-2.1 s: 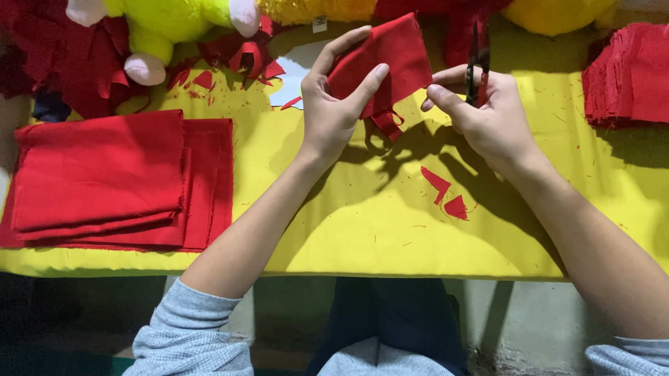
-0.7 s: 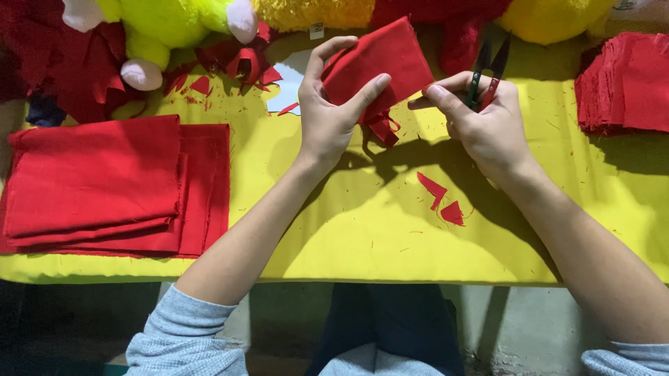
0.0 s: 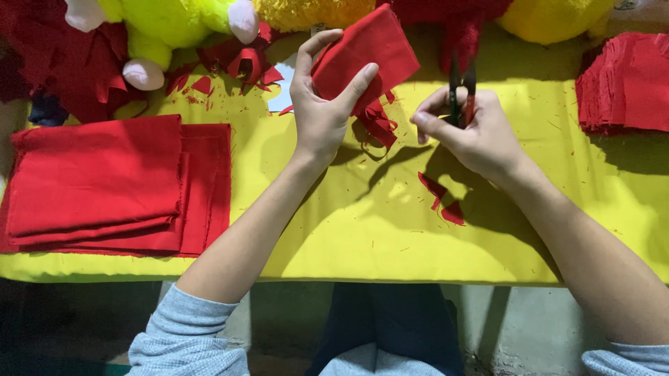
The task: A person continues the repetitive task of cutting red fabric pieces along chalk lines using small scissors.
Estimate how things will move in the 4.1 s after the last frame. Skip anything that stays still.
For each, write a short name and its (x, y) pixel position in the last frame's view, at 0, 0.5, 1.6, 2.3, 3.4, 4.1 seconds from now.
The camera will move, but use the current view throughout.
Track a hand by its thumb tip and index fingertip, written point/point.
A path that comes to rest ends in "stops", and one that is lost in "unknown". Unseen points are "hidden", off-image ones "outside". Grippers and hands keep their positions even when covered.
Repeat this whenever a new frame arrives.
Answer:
chalk-marked red fabric piece: (366, 55) (345, 44) (387, 85) (397, 96) (438, 118) (382, 74)
small black thread scissors: (461, 92) (476, 80) (457, 72) (475, 68) (488, 49) (425, 135)
left hand: (373, 66)/(339, 34) (350, 50)/(313, 21) (382, 72)/(334, 10) (403, 95)/(386, 47) (412, 111)/(420, 51) (374, 74)/(374, 44)
right hand: (412, 117)/(413, 125) (439, 113)/(447, 120) (428, 101)/(439, 104) (435, 87)/(439, 92) (458, 58)/(447, 54) (419, 134)/(402, 119)

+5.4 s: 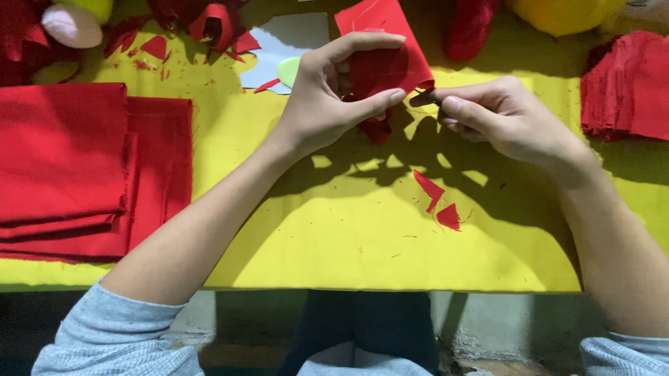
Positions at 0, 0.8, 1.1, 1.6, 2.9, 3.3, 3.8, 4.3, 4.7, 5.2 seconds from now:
chalk-marked red fabric piece: (384, 54) (382, 52) (381, 52) (384, 50) (386, 52) (387, 54) (386, 52) (389, 56) (390, 58) (400, 63)
left hand: (405, 94)/(401, 44) (404, 91)/(399, 35) (398, 81)/(393, 37) (401, 84)/(396, 32) (400, 87)/(398, 34) (400, 91)/(399, 36) (400, 92)/(398, 37) (401, 97)/(402, 42) (399, 100)/(400, 40) (401, 107)/(405, 48)
right hand: (448, 105)/(423, 108) (444, 100)/(425, 109) (436, 108)/(421, 120) (438, 104)/(447, 132) (434, 102)/(456, 136) (434, 104)/(455, 137) (435, 101)/(464, 136) (435, 103)/(468, 137) (430, 104)/(459, 140) (429, 110)/(460, 142)

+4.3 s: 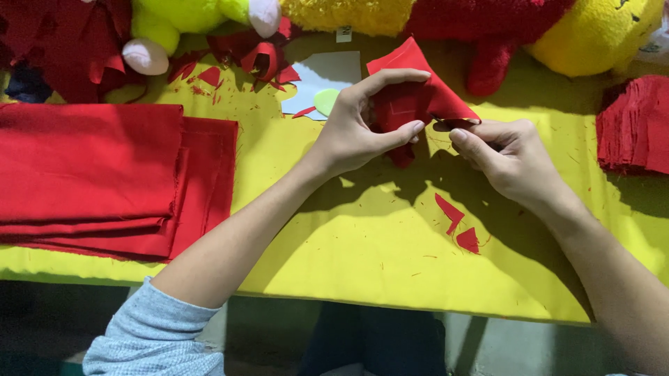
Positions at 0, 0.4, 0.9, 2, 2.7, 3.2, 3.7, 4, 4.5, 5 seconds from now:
chalk-marked red fabric piece: (414, 91) (414, 92) (423, 98) (433, 116) (435, 120) (434, 126) (435, 131) (435, 130) (438, 134) (444, 139)
small black thread scissors: (452, 125) (449, 128) (447, 132) (444, 137) (439, 141) (436, 143) (436, 147) (435, 147) (434, 151) hidden
left hand: (423, 127)/(426, 79) (421, 129)/(424, 78) (423, 135)/(429, 84) (422, 142)/(437, 95) (421, 147)/(440, 101) (420, 152)/(442, 108) (418, 157)/(441, 110) (419, 155)/(440, 109) (419, 159)/(441, 114) (418, 163)/(446, 117)
right hand: (454, 134)/(485, 166) (450, 134)/(477, 168) (449, 139)/(478, 170) (452, 144)/(472, 166) (451, 150)/(485, 165) (445, 153)/(473, 160) (443, 154)/(466, 162) (442, 154)/(466, 160) (436, 156)/(431, 141) (437, 158)/(432, 135)

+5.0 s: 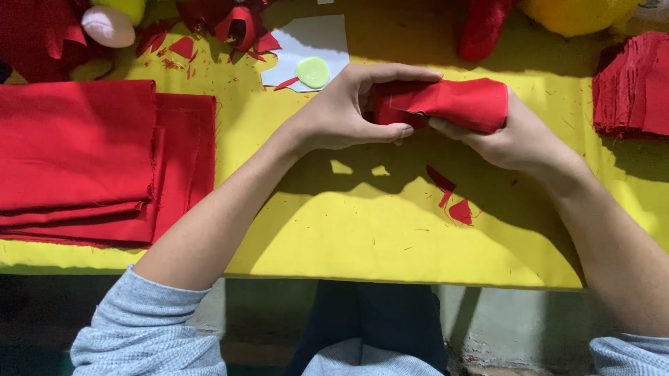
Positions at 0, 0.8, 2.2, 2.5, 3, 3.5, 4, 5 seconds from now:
chalk-marked red fabric piece: (437, 101) (437, 99) (435, 37) (433, 47) (432, 64) (431, 70) (416, 71) (413, 77)
small black thread scissors: hidden hidden (462, 73) (479, 73) (489, 73) (484, 73) (461, 72) (446, 100)
left hand: (411, 130)/(439, 77) (412, 130)/(439, 75) (405, 116)/(417, 6) (414, 139)/(439, 25) (432, 92)/outside (423, 83)/(425, 62) (424, 97)/(426, 68) (424, 104)/(427, 69)
right hand: (431, 124)/(425, 101) (427, 122)/(424, 102) (459, 82)/(450, 86) (443, 83)/(449, 88) (455, 76)/(451, 58) (456, 78)/(446, 63) (450, 90)/(451, 78) (454, 105)/(440, 107)

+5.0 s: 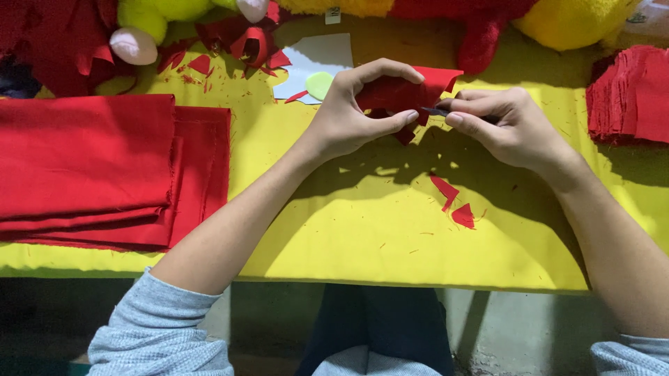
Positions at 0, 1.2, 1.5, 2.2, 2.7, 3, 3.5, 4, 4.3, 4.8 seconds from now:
chalk-marked red fabric piece: (408, 91) (408, 93) (406, 90) (390, 61) (389, 67) (391, 69) (398, 74) stops
small black thread scissors: (441, 112) (439, 113) (440, 111) (457, 107) (435, 108) (435, 107) (431, 104) stops
left hand: (419, 116)/(421, 83) (416, 118)/(423, 83) (418, 115)/(423, 80) (388, 66)/(394, 27) (409, 81)/(398, 36) (411, 85)/(403, 39) (415, 91)/(410, 48) stops
right hand: (448, 116)/(435, 118) (444, 118)/(443, 130) (445, 115)/(433, 110) (469, 101)/(434, 98) (443, 100)/(429, 134) (444, 99)/(413, 105) (437, 104)/(420, 125) (435, 104)/(429, 134) (435, 105)/(431, 133) (435, 103)/(436, 135)

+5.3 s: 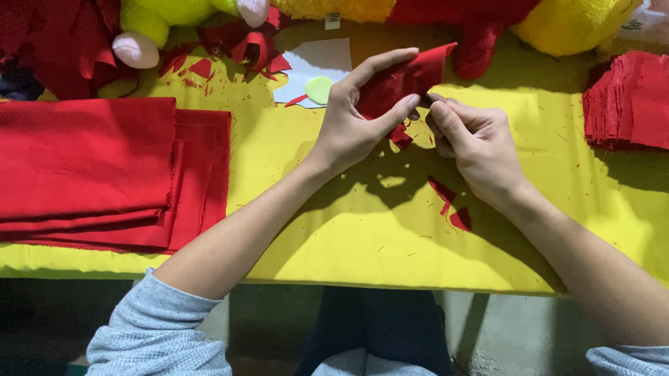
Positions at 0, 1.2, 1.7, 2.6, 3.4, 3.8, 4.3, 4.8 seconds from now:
chalk-marked red fabric piece: (401, 80) (390, 81) (397, 93) (404, 97) (405, 98) (405, 99) (415, 111) (421, 111)
small black thread scissors: (430, 103) (429, 102) (436, 114) (434, 113) (426, 111) (426, 112) (424, 123) (426, 124)
left hand: (418, 99)/(414, 53) (396, 90)/(408, 69) (409, 110)/(415, 65) (418, 112)/(416, 64) (414, 122)/(421, 73) (411, 122)/(421, 72) (403, 140)/(425, 95) (404, 137)/(428, 96)
right hand: (436, 107)/(436, 138) (440, 110)/(428, 117) (440, 104)/(457, 147) (438, 108)/(434, 141) (433, 114)/(450, 151) (433, 117)/(437, 149) (431, 125)/(437, 141) (433, 126)/(441, 141)

